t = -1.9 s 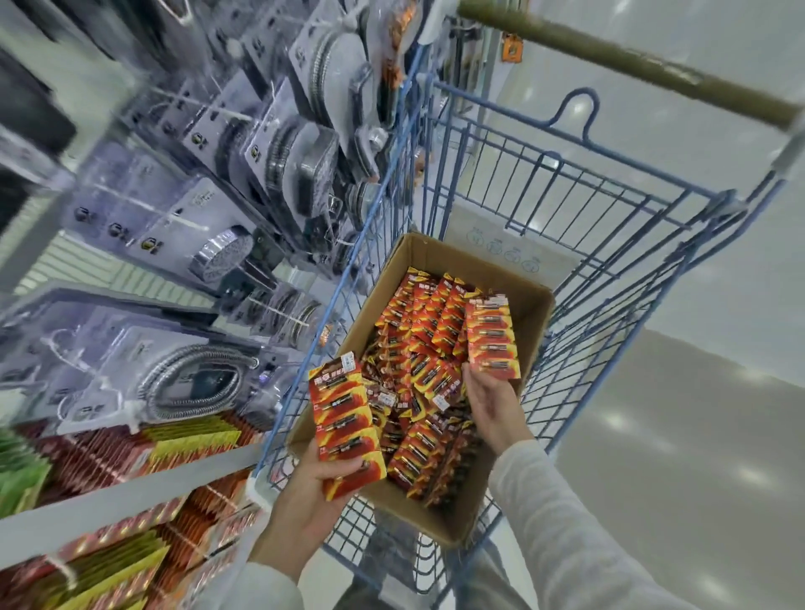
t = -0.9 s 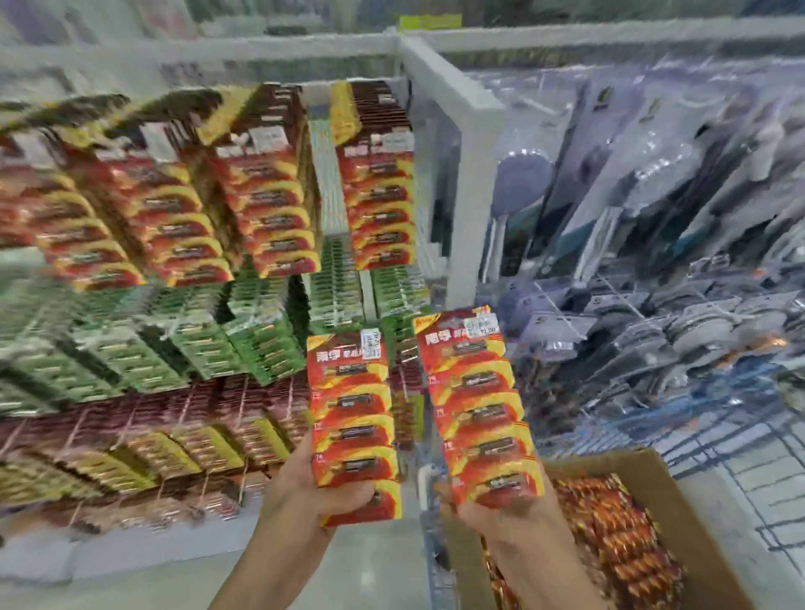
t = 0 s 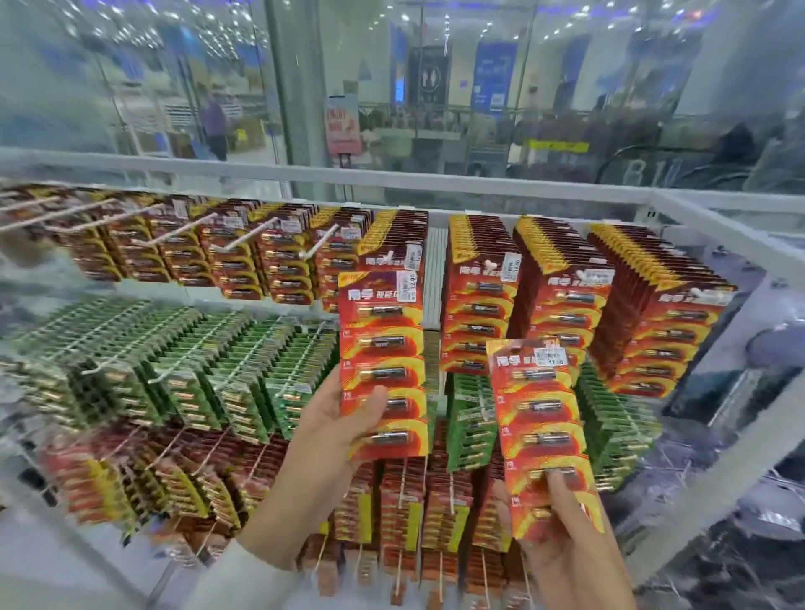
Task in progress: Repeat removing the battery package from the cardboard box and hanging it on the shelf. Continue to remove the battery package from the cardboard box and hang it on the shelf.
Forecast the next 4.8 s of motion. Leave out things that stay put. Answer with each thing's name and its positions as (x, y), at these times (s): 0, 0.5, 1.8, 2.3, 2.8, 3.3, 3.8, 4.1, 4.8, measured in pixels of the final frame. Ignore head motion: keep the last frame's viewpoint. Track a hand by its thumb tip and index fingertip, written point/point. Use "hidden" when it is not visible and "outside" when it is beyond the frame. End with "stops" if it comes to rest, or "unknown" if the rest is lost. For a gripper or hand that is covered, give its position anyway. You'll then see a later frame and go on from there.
red and yellow battery pack: (382, 365) (385, 334) (391, 317) (387, 307) stops
red and yellow battery pack: (543, 436) (541, 418) (482, 332) stops
left hand: (387, 391)/(386, 359) (389, 354)/(386, 329) (383, 322)/(392, 329) (379, 450)/(383, 444) outside outside outside outside outside
right hand: (545, 483)/(531, 443) (542, 451)/(528, 420) (473, 359)/(476, 352) (502, 491)/(498, 483) outside outside outside outside outside

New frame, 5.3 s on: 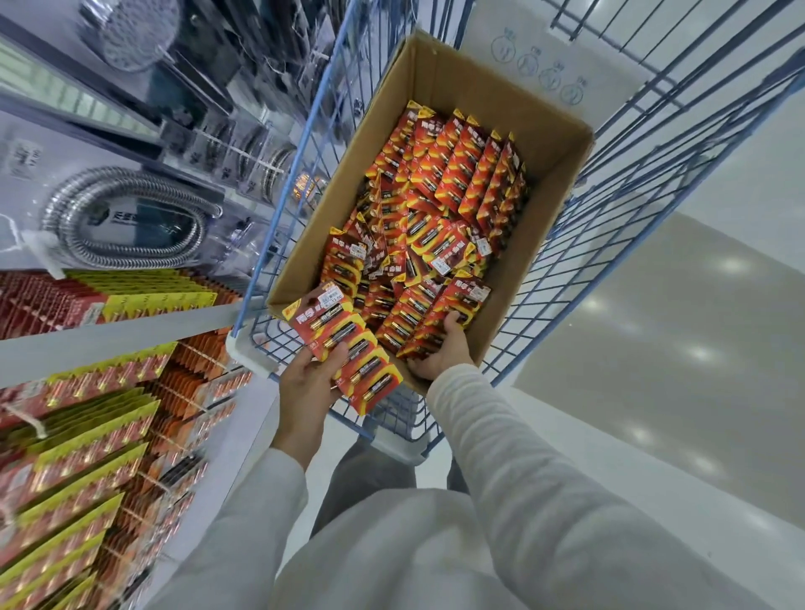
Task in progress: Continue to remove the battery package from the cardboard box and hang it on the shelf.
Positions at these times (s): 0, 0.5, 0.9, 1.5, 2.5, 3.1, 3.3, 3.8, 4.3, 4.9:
red and yellow battery pack: (342, 348) (338, 347) (319, 358) (135, 606) outside outside hidden hidden hidden hidden
red and yellow battery pack: (448, 318) (452, 306) (445, 303) (254, 482) outside outside outside outside outside hidden
left hand: (343, 340)/(337, 330) (338, 336)/(332, 327) (315, 346)/(316, 333) outside/(120, 539) outside outside unknown
right hand: (448, 302)/(430, 331) (429, 312)/(430, 323) (430, 325)/(441, 308) (284, 561)/(240, 459) outside unknown

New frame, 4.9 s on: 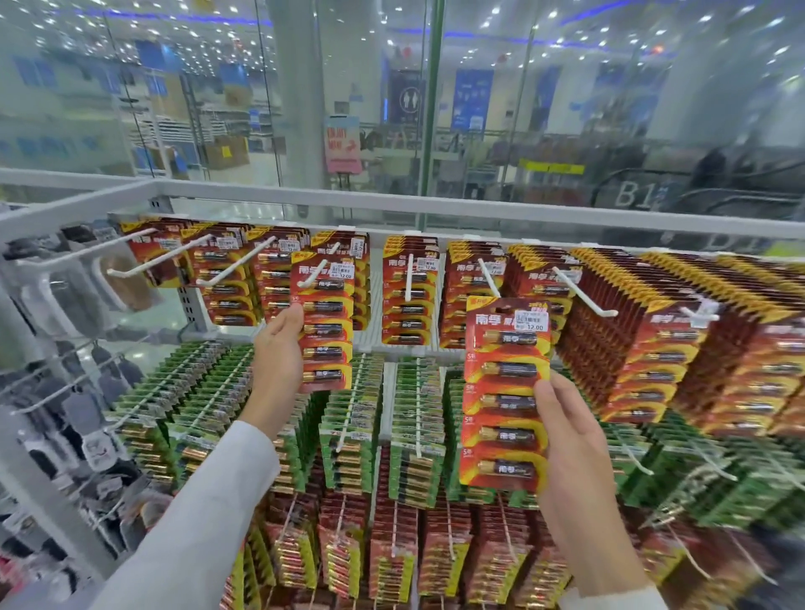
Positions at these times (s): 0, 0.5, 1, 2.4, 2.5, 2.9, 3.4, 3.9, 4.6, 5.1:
red and yellow battery pack: (322, 322) (328, 309) (333, 294) hidden hidden hidden hidden hidden hidden hidden
red and yellow battery pack: (504, 394) (487, 358) (479, 317) hidden hidden hidden hidden hidden hidden hidden
left hand: (293, 305)/(318, 310) (300, 294)/(326, 299) (312, 283)/(331, 287) unknown
right hand: (542, 381)/(520, 364) (520, 342)/(495, 339) (506, 306)/(488, 310) outside outside outside outside outside outside outside

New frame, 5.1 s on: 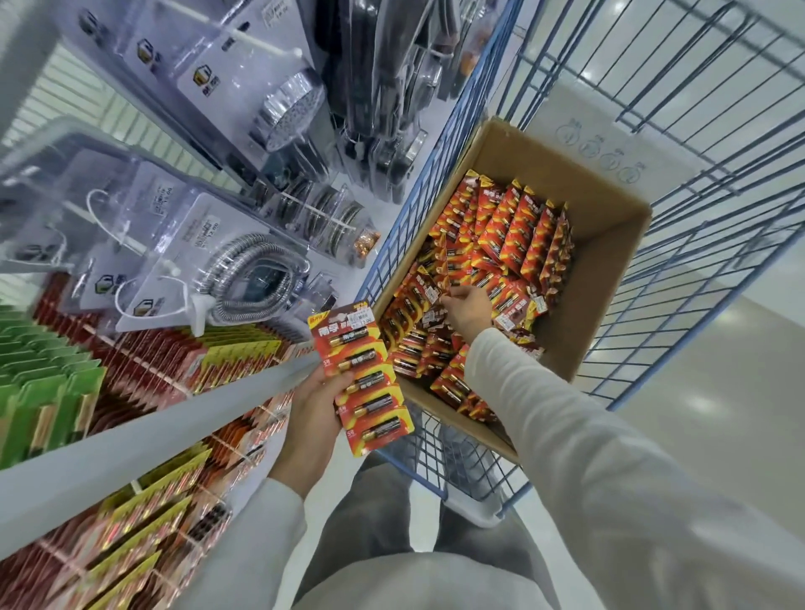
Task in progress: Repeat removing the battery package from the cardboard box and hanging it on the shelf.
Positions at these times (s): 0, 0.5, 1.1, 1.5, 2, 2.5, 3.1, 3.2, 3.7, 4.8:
red and yellow battery pack: (361, 379) (364, 390) (345, 402) (349, 401) (320, 573) outside hidden hidden hidden hidden
red and yellow battery pack: hidden hidden (421, 300) (435, 326) (507, 463) outside outside outside outside hidden
left hand: (349, 371)/(356, 355) (353, 380)/(358, 367) (335, 388)/(338, 377) (345, 394)/(347, 383) (304, 585)/(315, 547) outside unknown
right hand: (446, 298)/(450, 293) (467, 311)/(467, 304) (399, 315)/(399, 321) (437, 342)/(429, 332) (540, 500)/(505, 481) outside outside unknown

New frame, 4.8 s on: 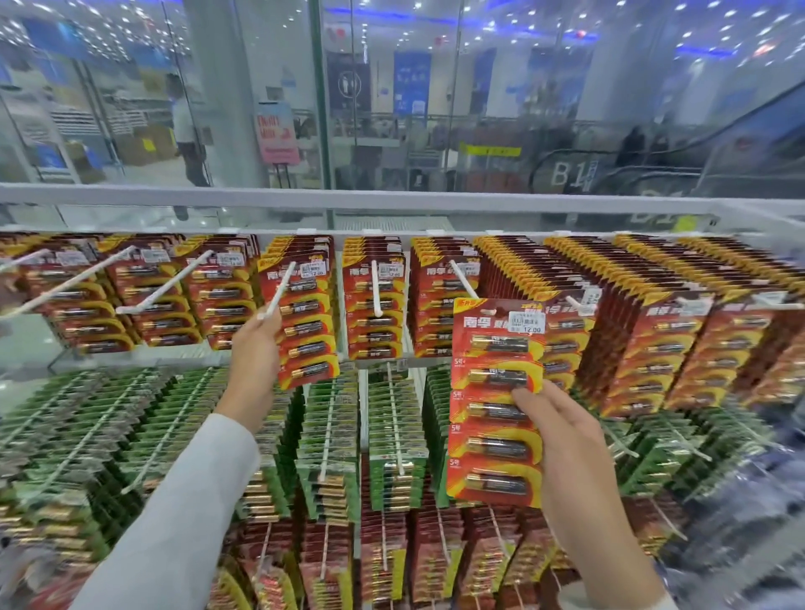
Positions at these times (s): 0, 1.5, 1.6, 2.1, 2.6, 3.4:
red and yellow battery pack: (497, 402) (448, 324) stops
left hand: (272, 306)/(291, 304) (266, 302)/(285, 311) (264, 307)/(280, 318) (282, 443)/(302, 441) outside outside
right hand: (518, 384)/(519, 374) (461, 319)/(451, 325) (463, 320)/(452, 329) (475, 453)/(475, 435) outside outside

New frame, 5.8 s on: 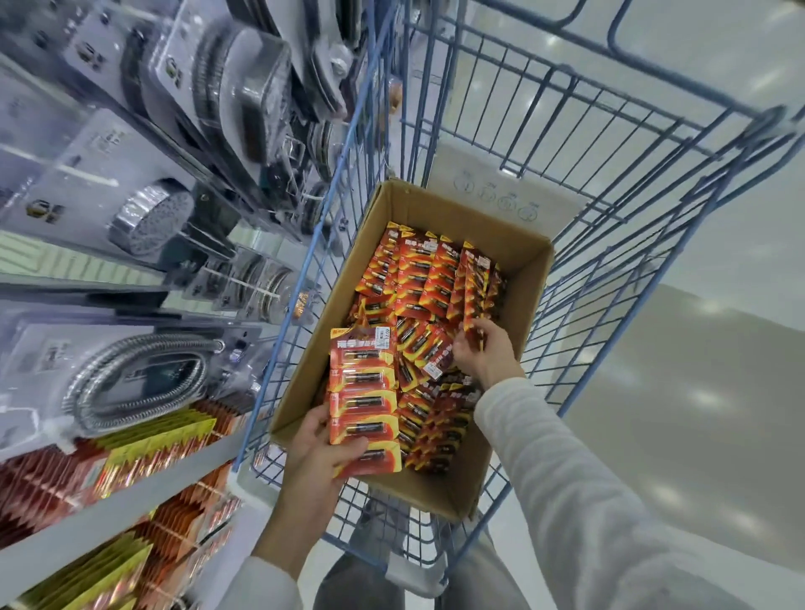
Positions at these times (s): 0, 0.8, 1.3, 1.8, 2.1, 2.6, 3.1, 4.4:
red and yellow battery pack: (364, 400) outside hidden hidden hidden hidden hidden hidden
red and yellow battery pack: (474, 297) outside outside hidden hidden hidden hidden hidden
left hand: (369, 450)/(353, 410) outside unknown
right hand: (475, 310)/(471, 318) outside unknown

